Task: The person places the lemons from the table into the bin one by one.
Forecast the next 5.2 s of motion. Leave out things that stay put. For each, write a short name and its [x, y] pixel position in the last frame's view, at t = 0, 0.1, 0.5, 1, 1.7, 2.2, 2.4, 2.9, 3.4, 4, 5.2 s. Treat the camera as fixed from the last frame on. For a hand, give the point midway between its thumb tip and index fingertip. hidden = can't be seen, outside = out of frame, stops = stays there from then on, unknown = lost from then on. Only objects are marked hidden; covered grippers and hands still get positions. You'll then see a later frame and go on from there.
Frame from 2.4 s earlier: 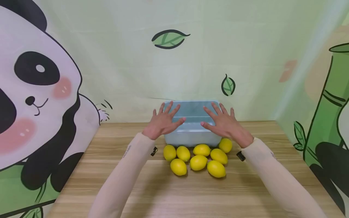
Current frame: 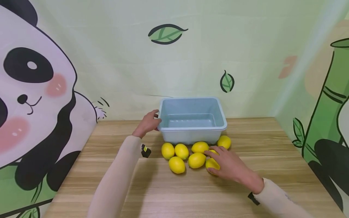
yellow lemon: [214, 166] [214, 166] [213, 167] [212, 169] [212, 164] [212, 151] [211, 146] [209, 131] [206, 117] [200, 107] [199, 101]
right hand: [202, 157] [202, 158] [201, 162] [199, 166] [202, 161] [201, 149] [201, 144] [198, 130] [196, 117] [192, 108] [193, 105]

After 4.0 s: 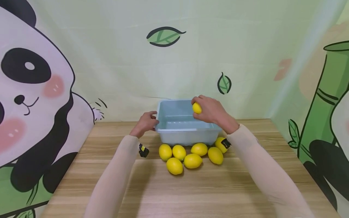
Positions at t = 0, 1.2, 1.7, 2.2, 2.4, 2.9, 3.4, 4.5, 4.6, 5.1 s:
yellow lemon: [198, 108] [197, 102] [197, 103] [201, 107] [203, 114] [200, 122] stops
right hand: [190, 110] [191, 106] [192, 107] [193, 110] [194, 111] [194, 108] [195, 108] [198, 120] [198, 122] [202, 132]

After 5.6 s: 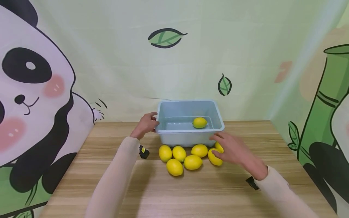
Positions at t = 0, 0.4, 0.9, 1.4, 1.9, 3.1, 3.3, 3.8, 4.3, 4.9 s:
yellow lemon: [215, 157] [215, 157] [215, 157] [214, 159] [214, 161] [215, 154] [216, 150] [215, 137] [211, 125] [207, 111]
right hand: [206, 143] [208, 150] [206, 151] [204, 154] [204, 159] [206, 151] [205, 148] [204, 135] [201, 123] [198, 112]

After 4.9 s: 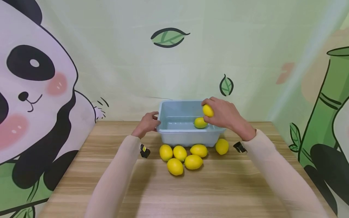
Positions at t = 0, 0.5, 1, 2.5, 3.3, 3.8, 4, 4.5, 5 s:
yellow lemon: [209, 111] [206, 102] [204, 99] [209, 116] [198, 127] stops
right hand: [200, 112] [198, 105] [197, 103] [197, 112] [197, 110] [201, 109] [200, 111] [202, 117] [203, 124]

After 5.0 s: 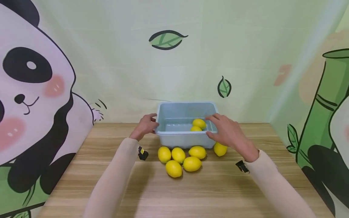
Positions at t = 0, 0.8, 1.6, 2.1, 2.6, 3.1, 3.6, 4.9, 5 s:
yellow lemon: [220, 148] [220, 148] [220, 148] [220, 149] [221, 153] [222, 153] [220, 153] [217, 131] [216, 128]
right hand: [201, 125] [211, 143] [212, 148] [210, 149] [211, 153] [213, 152] [210, 152] [206, 132] [205, 130]

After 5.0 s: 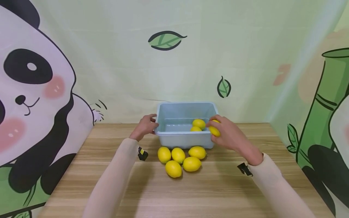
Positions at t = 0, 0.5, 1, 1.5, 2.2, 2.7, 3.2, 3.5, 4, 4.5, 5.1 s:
yellow lemon: [215, 128] [210, 118] [207, 112] [202, 107] [199, 104] [198, 104] [196, 108] [177, 128] hidden hidden hidden
right hand: [204, 130] [200, 120] [197, 114] [194, 109] [191, 107] [190, 108] [188, 109] [188, 109] [188, 109] [189, 110] [190, 117]

